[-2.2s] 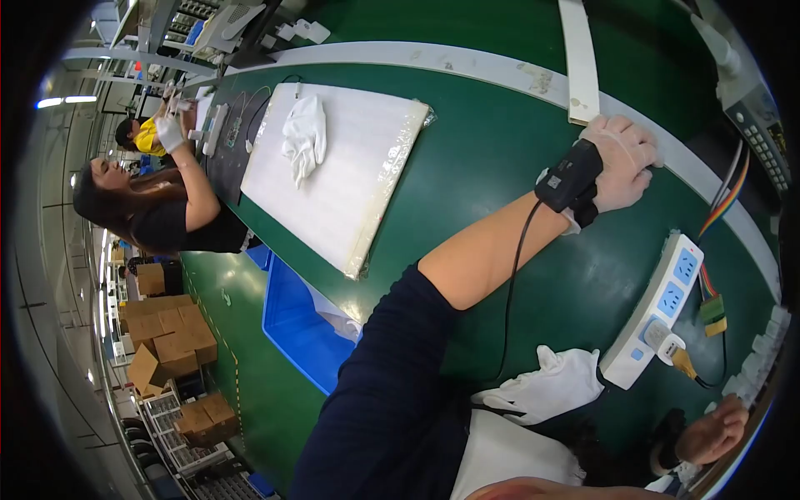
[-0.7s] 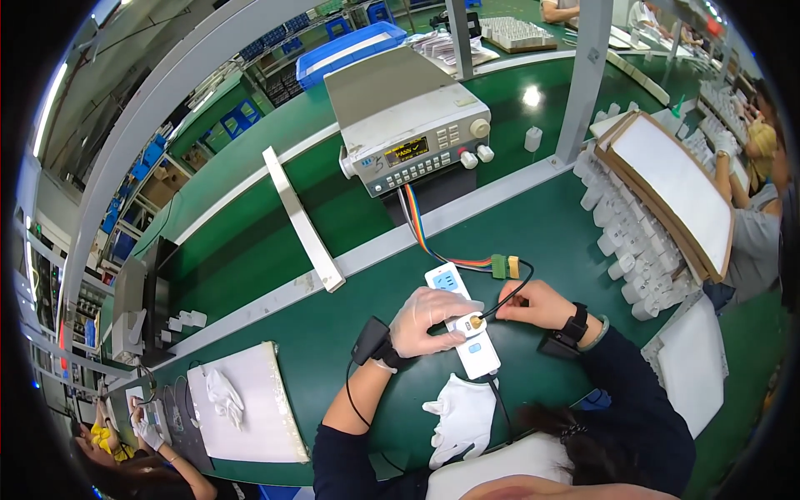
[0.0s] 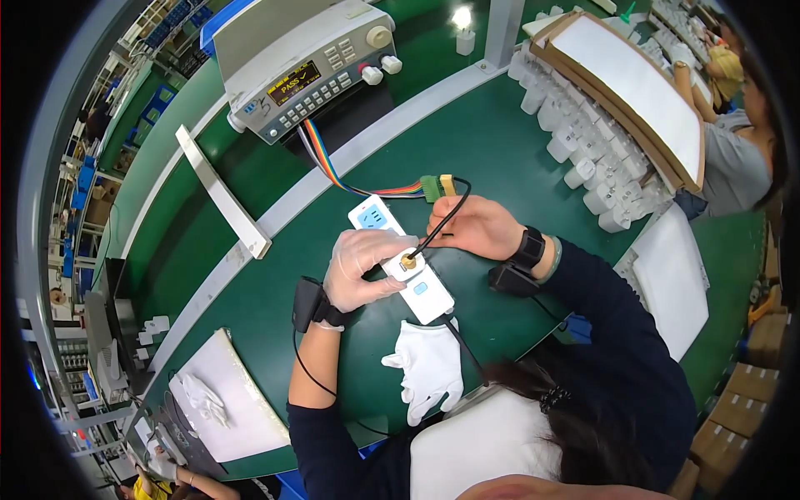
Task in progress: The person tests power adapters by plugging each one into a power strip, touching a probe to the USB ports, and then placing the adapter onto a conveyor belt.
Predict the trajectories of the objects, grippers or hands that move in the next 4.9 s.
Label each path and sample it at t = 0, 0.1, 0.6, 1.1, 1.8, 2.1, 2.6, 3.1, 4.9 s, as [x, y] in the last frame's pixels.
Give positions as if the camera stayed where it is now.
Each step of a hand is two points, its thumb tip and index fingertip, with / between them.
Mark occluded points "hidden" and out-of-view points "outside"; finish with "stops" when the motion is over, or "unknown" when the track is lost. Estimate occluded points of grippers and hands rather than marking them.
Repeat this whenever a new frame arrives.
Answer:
left hand: [410, 284]/[412, 247] [408, 287]/[414, 246] [409, 285]/[413, 245] [407, 284]/[410, 244] [403, 283]/[405, 247] [412, 285]/[414, 239] [406, 280]/[408, 234] [424, 279]/[427, 228] [424, 277]/[431, 228]
right hand: [452, 204]/[442, 214] [452, 206]/[449, 217] [447, 217]/[433, 217] [442, 215]/[430, 214] [433, 204]/[436, 216] [436, 202]/[439, 223] [418, 223]/[404, 235] [434, 231]/[418, 220] unknown

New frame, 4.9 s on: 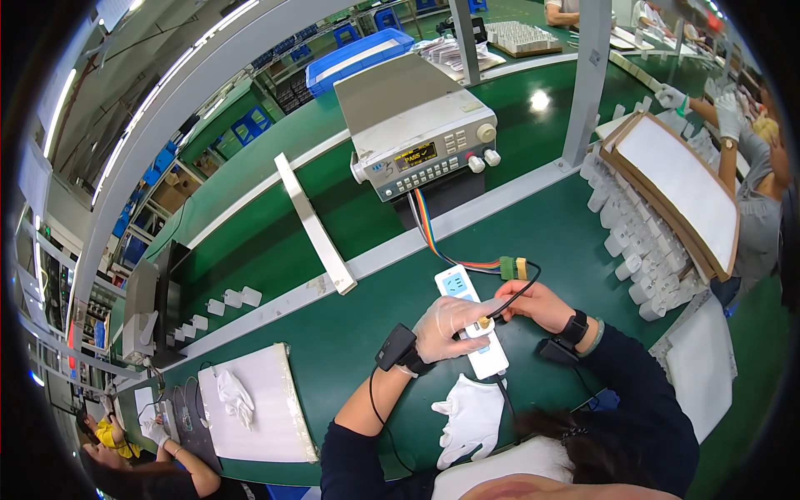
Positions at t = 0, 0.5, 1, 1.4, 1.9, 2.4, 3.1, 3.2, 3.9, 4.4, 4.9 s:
black test cable with yellow USB probe: [484, 320] [484, 320] [484, 320] [484, 320] [484, 320] [482, 321] [485, 318] [485, 318] [472, 258] [456, 263] [456, 265]
white USB power adapter: [479, 325] [479, 325] [479, 325] [479, 325] [479, 325] [479, 325] [479, 325] [479, 325] [481, 327] [423, 295] [379, 225]
white USB power adapter: [250, 296] [250, 296] [250, 296] [250, 296] [250, 296] [281, 279] [468, 275] [465, 275] [452, 280] stops
left hand: [485, 341]/[500, 301] [484, 340]/[500, 301] [484, 340]/[500, 300] [484, 342]/[498, 307] [373, 270]/[379, 243] [287, 277]/[284, 267] [465, 290]/[466, 262] [460, 294]/[460, 264] [490, 342]/[494, 312] [445, 301]/[434, 266] [333, 233]/[325, 223]

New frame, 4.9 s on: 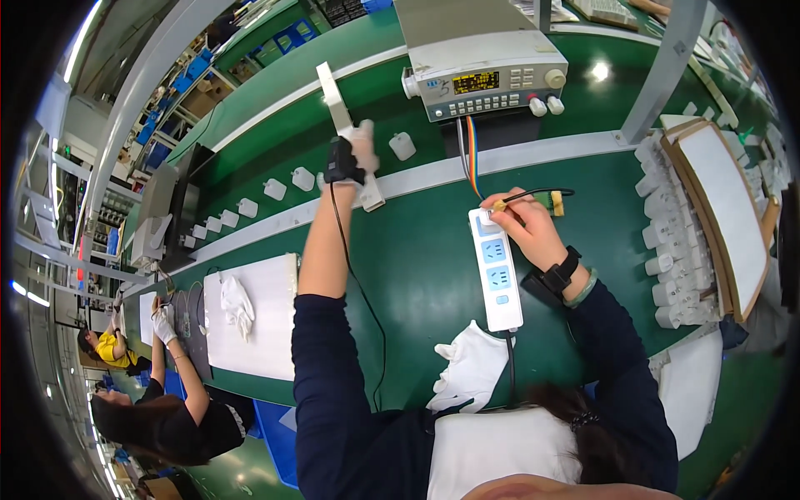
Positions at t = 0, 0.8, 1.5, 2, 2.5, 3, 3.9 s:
black test cable with yellow USB probe: [500, 204] [500, 203] [531, 183] [513, 265] stops
white USB power adapter: [488, 220] [488, 220] [487, 213] [478, 209] [398, 152] stops
white USB power adapter: [302, 179] [494, 256] [498, 275] stops
white USB power adapter: [274, 189] [274, 189] [274, 189] [274, 189] [274, 189] [319, 165] [489, 218]
left hand: [368, 148]/[361, 137] [497, 273]/[494, 242] [491, 229]/[487, 197] [484, 222]/[479, 189] [378, 153]/[383, 133] [329, 168]/[329, 162] [491, 286]/[495, 247]
right hand: [491, 217]/[495, 221] [486, 214]/[484, 212] [515, 189]/[508, 187] [506, 271]/[502, 266] stops

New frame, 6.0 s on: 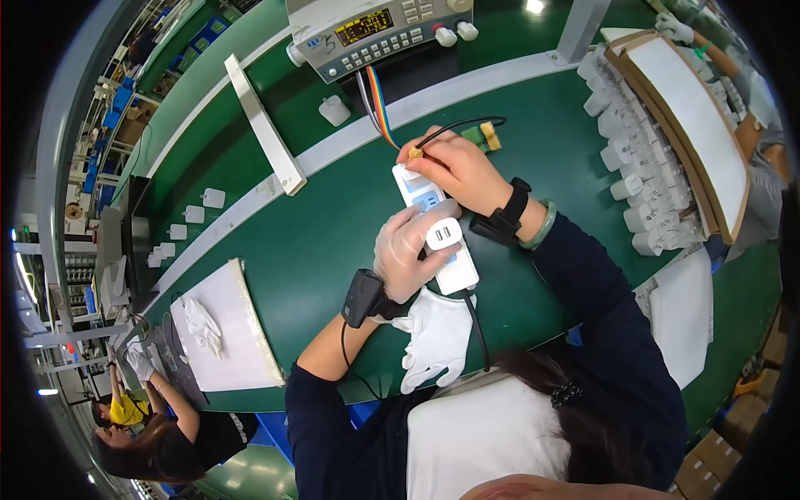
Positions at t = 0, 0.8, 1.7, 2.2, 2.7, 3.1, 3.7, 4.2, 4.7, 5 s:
black test cable with yellow USB probe: [415, 151] [458, 209] [446, 225] [447, 224] [446, 224] [449, 223] [434, 135] [420, 147] [420, 149] [423, 142]
white USB power adapter: [409, 172] [417, 164] [344, 101] stops
white USB power adapter: [442, 235] [441, 233] [441, 233] [441, 233] [441, 233] [441, 233] [448, 230] [309, 111] [321, 109] [321, 109]
white USB power adapter: [214, 197] [214, 197] [199, 207] [385, 148] [410, 154] [414, 167] stops
white USB power adapter: [194, 214] [194, 214] [194, 214] [194, 214] [194, 214] [194, 214] [194, 214] [194, 214] [252, 176] [286, 157]
left hand: [447, 244]/[445, 207] [425, 180]/[417, 146] [227, 182]/[224, 176] [399, 168]/[393, 127] [420, 174]/[420, 135] [418, 192]/[411, 155] [456, 245]/[460, 211] [311, 119]/[302, 91] [240, 175]/[235, 170] [300, 168]/[293, 146]
right hand: [414, 163]/[409, 158] [453, 221]/[445, 218] [442, 237]/[435, 227] [443, 238]/[437, 226] [444, 239]/[436, 226] [445, 236]/[439, 225] [431, 148]/[427, 152] [416, 159]/[414, 157] [415, 163]/[416, 161] [420, 155]/[420, 156]

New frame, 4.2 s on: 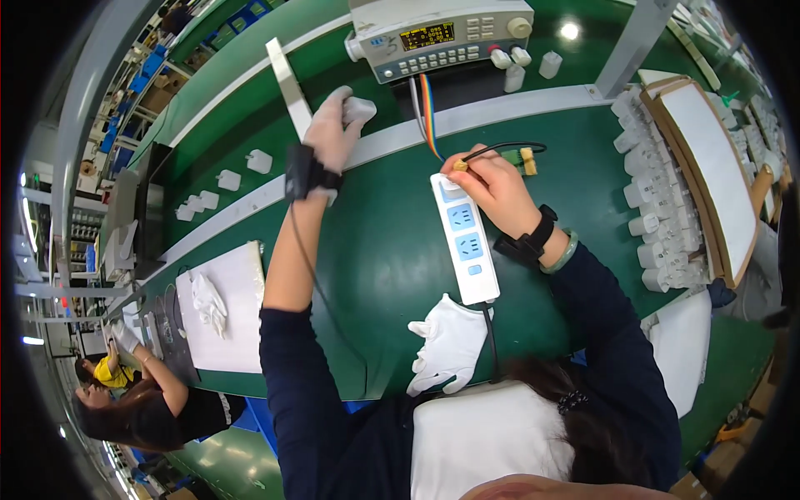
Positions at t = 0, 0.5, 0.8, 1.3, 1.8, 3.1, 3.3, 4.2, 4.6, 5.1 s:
black test cable with yellow USB probe: [461, 164] [461, 165] [464, 159] [457, 164] [482, 147] [480, 239] [478, 240] [477, 237] [485, 168] [483, 241]
white USB power adapter: [450, 182] [450, 182] [450, 182] [450, 182] [460, 180] [393, 107] stops
white USB power adapter: [259, 161] [309, 154] [334, 151] [477, 244] [471, 247] [471, 247] [471, 247] [471, 247] [479, 245] [468, 247]
white USB power adapter: [229, 180] [229, 180] [229, 180] [229, 180] [229, 180] [236, 179] [283, 141] [457, 182] stops
left hand: [355, 118]/[351, 89] [270, 161]/[266, 155] [340, 164]/[335, 142] [471, 259]/[477, 225] [452, 197]/[444, 156] [265, 160]/[263, 158] [287, 153]/[285, 135] [461, 254]/[464, 213] [478, 259]/[482, 224] [477, 262]/[481, 224]
right hand: [456, 175]/[454, 172] [455, 178]/[455, 176] [460, 171]/[459, 172] [455, 177]/[450, 172] [476, 160]/[469, 158] [472, 251]/[468, 241] [471, 252]/[468, 240] [475, 248]/[470, 237] [479, 182]/[469, 182] [477, 250]/[474, 240]

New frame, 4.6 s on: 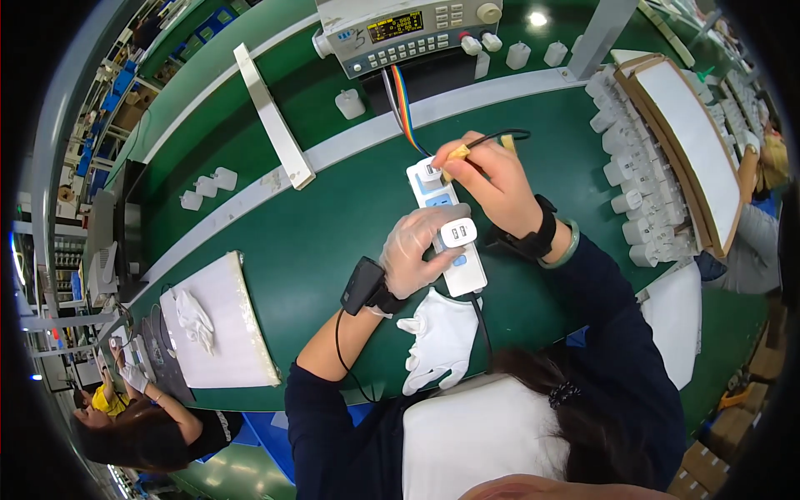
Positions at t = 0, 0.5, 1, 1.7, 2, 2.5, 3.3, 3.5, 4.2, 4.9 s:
black test cable with yellow USB probe: [458, 154] [462, 229] [461, 229] [460, 229] [462, 229] [475, 167] [434, 151] [437, 154] [424, 149] [430, 153]
white USB power adapter: [458, 234] [447, 236] [448, 235] [449, 236] [449, 237] [457, 233] [308, 119] [347, 103] stops
white USB power adapter: [225, 179] [225, 179] [225, 179] [225, 179] [225, 179] [225, 179] [225, 179] [263, 111] [453, 214] [452, 232]
right hand: [452, 168]/[442, 169] [456, 238]/[452, 229] [455, 243]/[449, 227] [455, 244]/[449, 228] [458, 244]/[447, 225] [471, 179]/[459, 172] [429, 166]/[425, 163] [432, 166]/[428, 163] [422, 165]/[418, 162] [429, 160]/[423, 160]

